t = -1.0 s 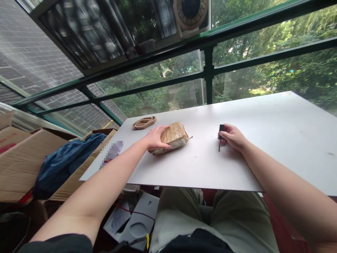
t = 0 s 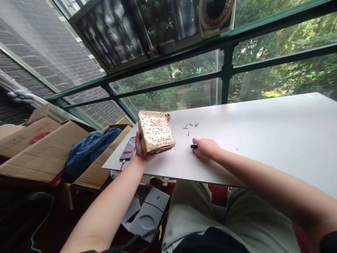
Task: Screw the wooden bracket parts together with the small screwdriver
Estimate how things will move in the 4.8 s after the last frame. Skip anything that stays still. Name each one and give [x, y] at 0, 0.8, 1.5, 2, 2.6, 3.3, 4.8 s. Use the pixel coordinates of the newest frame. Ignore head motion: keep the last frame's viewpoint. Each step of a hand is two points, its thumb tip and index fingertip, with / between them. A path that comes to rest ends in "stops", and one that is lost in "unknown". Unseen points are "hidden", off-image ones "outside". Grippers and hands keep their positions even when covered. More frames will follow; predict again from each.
plastic-wrapped wooden block: [156, 132] [154, 143] [232, 140] [226, 140] stops
small black screwdriver: [195, 146] [191, 126] [249, 124] [247, 124] [246, 126] [245, 125] [249, 123]
left hand: [140, 131]/[157, 124] [135, 144]/[158, 138] [231, 154]/[226, 130] [203, 131]/[201, 125] [202, 131]/[201, 127] [207, 139]/[207, 129] [188, 130]/[190, 125]
right hand: [194, 150]/[195, 146] [189, 127]/[191, 127] [242, 125]/[246, 130] [240, 127]/[244, 127] [240, 129]/[244, 130] [240, 128]/[242, 130] [243, 126]/[244, 126]

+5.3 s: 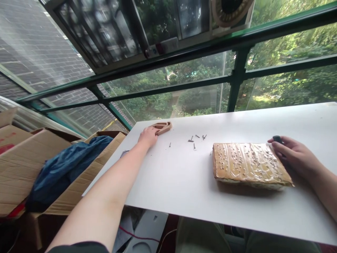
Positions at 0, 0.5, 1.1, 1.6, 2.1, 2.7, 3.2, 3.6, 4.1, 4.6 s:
small black screwdriver: [277, 141] [276, 141] [280, 148] [278, 148] [277, 148] [278, 146] stops
curved wooden bracket with two holes: [161, 126] [162, 125] [207, 136] [212, 155] [230, 170] [226, 164] [220, 158] [220, 155] [231, 160] [234, 165]
left hand: [157, 137]/[160, 130] [160, 134]/[159, 131] [213, 146]/[209, 139] [220, 161]/[217, 157] [230, 177]/[232, 173] [223, 167]/[224, 156] [223, 166]/[222, 153] [220, 161]/[221, 150] [232, 168]/[232, 157] [236, 177]/[235, 167]
right hand: [270, 143]/[269, 143] [271, 144]/[269, 144] [273, 160]/[270, 143] [271, 156]/[267, 142] [272, 155]/[266, 142] [273, 153]/[267, 140] stops

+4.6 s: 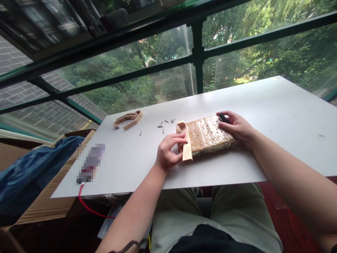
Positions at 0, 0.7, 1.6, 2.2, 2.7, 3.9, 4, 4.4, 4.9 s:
small black screwdriver: [224, 119] [223, 118] [233, 122] [243, 126] [241, 118] [249, 138] [250, 138] [248, 138] [250, 141]
curved wooden bracket with two holes: [186, 141] [186, 141] [202, 147] [220, 135] [216, 134] [220, 150] [220, 151] [218, 148] [216, 150]
left hand: [188, 151]/[186, 143] [189, 157]/[185, 140] [188, 154]/[183, 139] [206, 145]/[206, 137] [197, 126]/[197, 131] [201, 154]/[199, 144] [201, 154]/[199, 143] [200, 154]/[198, 143] [197, 154]/[197, 144]

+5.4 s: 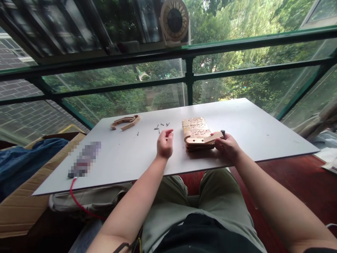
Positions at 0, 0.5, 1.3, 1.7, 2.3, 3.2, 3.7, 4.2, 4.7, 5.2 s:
curved wooden bracket with two holes: [201, 141] [201, 141] [201, 141] [200, 140] [203, 140] [202, 149] [201, 143] [201, 136] [199, 137] [200, 139]
small dark screw: [159, 131] hidden hidden [163, 125] hidden hidden hidden hidden hidden hidden
left hand: [171, 135]/[173, 131] [159, 135]/[161, 135] [157, 133]/[159, 134] [165, 126]/[166, 125] [192, 139]/[193, 137] [188, 147]/[191, 143] [189, 141]/[191, 137] [191, 131]/[191, 128] [190, 133]/[189, 130] [190, 136]/[189, 134]
right hand: [215, 139]/[212, 136] [215, 139]/[212, 135] [215, 138]/[212, 135] [215, 138]/[211, 135] [215, 141]/[211, 136] [219, 149]/[214, 144] [216, 143]/[212, 138] [216, 133]/[213, 130] [214, 133]/[211, 131] [213, 137]/[211, 134]

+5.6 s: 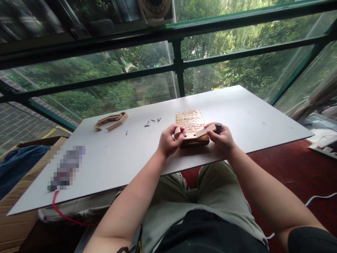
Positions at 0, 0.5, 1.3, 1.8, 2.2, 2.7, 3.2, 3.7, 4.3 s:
small black screwdriver: [219, 129] [218, 130] [221, 126] [197, 115] [194, 118] [198, 124] [200, 122] [195, 121] [187, 117]
right hand: [207, 131]/[206, 128] [207, 132]/[206, 129] [218, 128]/[215, 124] [192, 120]/[192, 118] [188, 122]/[189, 121] [190, 129]/[193, 127] [192, 123]/[196, 123] [188, 124]/[190, 123] [179, 117]/[184, 121]

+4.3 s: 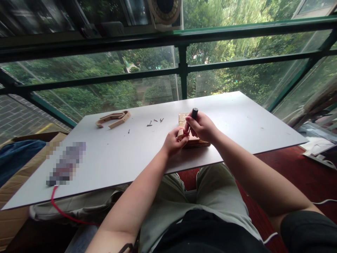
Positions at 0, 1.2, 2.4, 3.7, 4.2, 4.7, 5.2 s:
small black screwdriver: [193, 118] [192, 118] [189, 121] [187, 122] [191, 121] [188, 118] [188, 119]
right hand: [186, 117]/[189, 122] [185, 119]/[189, 124] [181, 122]/[185, 126] [183, 119]/[189, 118] [188, 123]/[182, 121] [191, 124]/[187, 121] [188, 125]/[191, 120]

